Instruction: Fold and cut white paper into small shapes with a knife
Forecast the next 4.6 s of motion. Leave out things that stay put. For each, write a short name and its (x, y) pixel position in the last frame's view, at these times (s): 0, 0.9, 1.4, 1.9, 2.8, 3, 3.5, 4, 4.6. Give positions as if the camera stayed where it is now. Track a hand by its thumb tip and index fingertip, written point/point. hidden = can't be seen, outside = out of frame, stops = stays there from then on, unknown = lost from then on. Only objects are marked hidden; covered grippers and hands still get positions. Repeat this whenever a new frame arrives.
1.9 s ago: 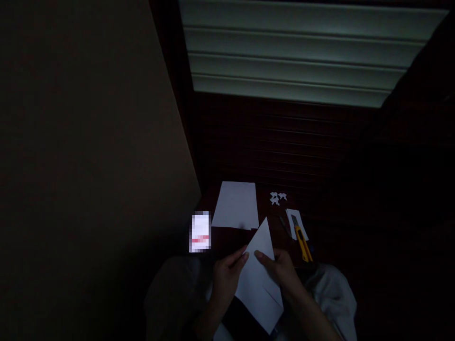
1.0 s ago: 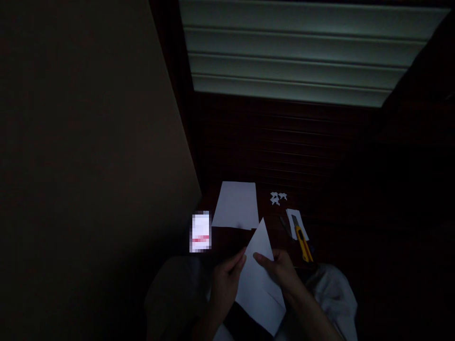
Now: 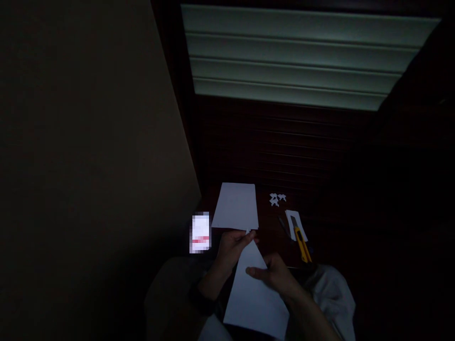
folded white paper sheet: (254, 293) (253, 291) (250, 289) (249, 293) (250, 294) (251, 293) (247, 286) stops
left hand: (255, 234)/(256, 240) (256, 241)/(249, 256) (256, 244)/(247, 259) (255, 243)/(247, 259) (255, 240)/(243, 253) (255, 238)/(243, 251) (253, 235)/(242, 249) (253, 235)/(243, 248) (249, 231)/(239, 246)
right hand: (251, 270)/(255, 279) (256, 260)/(255, 270) (260, 251)/(258, 260) (259, 253)/(261, 265) (259, 258)/(267, 271) (260, 258)/(269, 274) (260, 263)/(269, 276) (261, 264)/(269, 279) (261, 266)/(271, 282)

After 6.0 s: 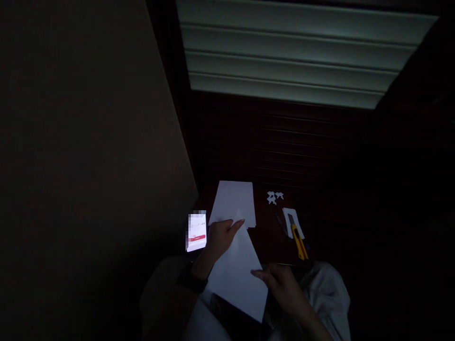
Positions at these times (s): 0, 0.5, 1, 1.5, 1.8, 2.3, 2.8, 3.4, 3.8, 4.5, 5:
folded white paper sheet: (239, 272) (238, 267) (235, 257) (246, 278) (247, 266) (246, 264) (239, 253) (255, 247) (263, 254) (263, 260) (263, 265)
left hand: (241, 223)/(229, 236) (240, 221)/(227, 234) (234, 217)/(225, 232) (248, 229)/(236, 243) (247, 225)/(237, 239) (247, 230)/(245, 232) (237, 220)/(235, 224) (245, 234)/(245, 232) (258, 253)/(264, 253) (260, 254)/(262, 261) (259, 259)/(262, 266)
right hand: (259, 272)/(269, 286) (261, 275)/(269, 280) (273, 277)/(281, 286) (260, 247)/(256, 250) (260, 248)/(255, 251) (263, 251)/(258, 255) (275, 263)/(270, 270) (274, 247)/(270, 247) (277, 254)/(265, 248) (282, 259)/(270, 256) (275, 258)/(270, 261)

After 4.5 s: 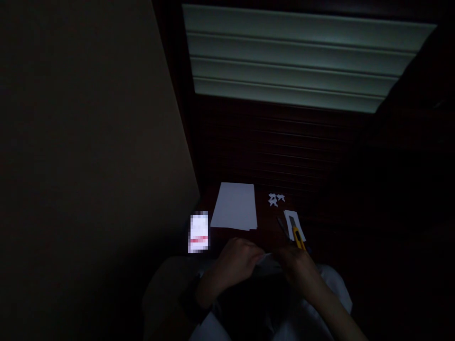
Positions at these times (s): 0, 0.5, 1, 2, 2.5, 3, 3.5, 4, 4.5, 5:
folded white paper sheet: (265, 262) (265, 267) (275, 263) (252, 266) (255, 240) (261, 248) (261, 253) (262, 262) (260, 253) (249, 247)
right hand: (284, 261)/(272, 258) (277, 260)/(272, 263) (292, 254)/(289, 258) (297, 244)/(292, 242) (271, 249)/(263, 246) (271, 244)/(271, 250) (267, 249)/(263, 244) (269, 251)/(265, 248) (270, 247)/(268, 244) (267, 263)/(261, 248)

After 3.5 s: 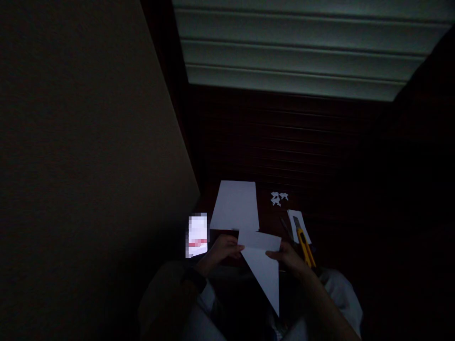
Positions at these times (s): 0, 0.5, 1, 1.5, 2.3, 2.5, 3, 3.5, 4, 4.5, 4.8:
folded white paper sheet: (264, 259) (265, 267) (262, 258) (251, 254) (259, 269) (259, 272) (261, 270) (260, 270) (263, 264) (263, 265) (260, 275)
left hand: (243, 247)/(243, 248) (239, 250)/(243, 245) (234, 234)/(241, 233) (252, 239)/(253, 235) (263, 266)/(266, 265) (264, 267)/(264, 268) (262, 261)/(261, 263) (261, 261)/(260, 265) (260, 261)/(257, 268) (258, 261)/(261, 260) (263, 262)/(264, 261)
right hand: (270, 254)/(266, 248) (272, 256)/(268, 252) (274, 251)/(271, 247) (270, 272)/(264, 255) (272, 266)/(267, 262) (273, 263)/(269, 262) (280, 241)/(276, 241) (277, 250)/(272, 253) (277, 260)/(274, 259) (280, 264)/(276, 265) (275, 250)/(274, 257)

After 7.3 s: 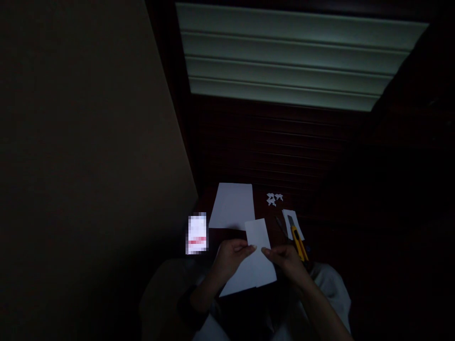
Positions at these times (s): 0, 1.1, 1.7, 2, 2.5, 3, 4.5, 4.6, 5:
folded white paper sheet: (253, 263) (252, 259) (251, 255) (253, 255) (253, 251) (254, 250) (255, 265) (255, 266) (255, 269)
left hand: (255, 247)/(255, 250) (253, 245)/(253, 250) (253, 242)/(252, 246) (252, 243)/(253, 246) (251, 240)/(252, 243) (253, 241)/(253, 242) (258, 257)/(255, 258) (258, 258)/(255, 259) (260, 260)/(254, 264)
right hand: (266, 250)/(266, 263) (265, 251)/(270, 267) (265, 253)/(272, 267) (267, 249)/(270, 262) (266, 249)/(269, 261) (266, 249)/(267, 259) (269, 240)/(270, 247) (268, 242)/(268, 245) (265, 246)/(273, 254)

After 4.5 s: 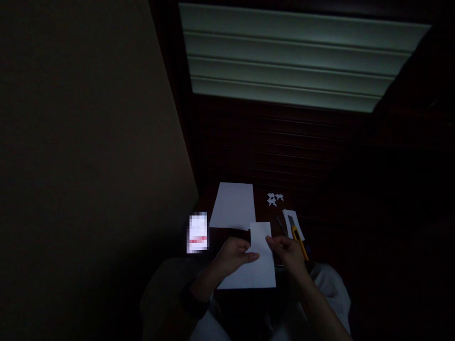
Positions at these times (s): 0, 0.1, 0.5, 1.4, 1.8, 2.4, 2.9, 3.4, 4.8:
folded white paper sheet: (255, 264) (255, 265) (255, 268) (256, 268) (259, 255) (262, 258) (258, 273) (256, 279) (254, 257)
left hand: (259, 256)/(256, 258) (259, 257)/(255, 259) (260, 260)/(254, 263) (261, 251)/(261, 252) (259, 250)/(261, 254) (263, 255)/(260, 262) (263, 251)/(263, 250) (261, 242)/(259, 239) (257, 240)/(258, 236)
right hand: (270, 239)/(270, 247) (268, 242)/(268, 245) (265, 245)/(273, 254) (269, 242)/(275, 250) (273, 248)/(275, 249) (277, 245)/(279, 251) (274, 238)/(273, 247) (267, 245)/(268, 256) (270, 241)/(269, 246)

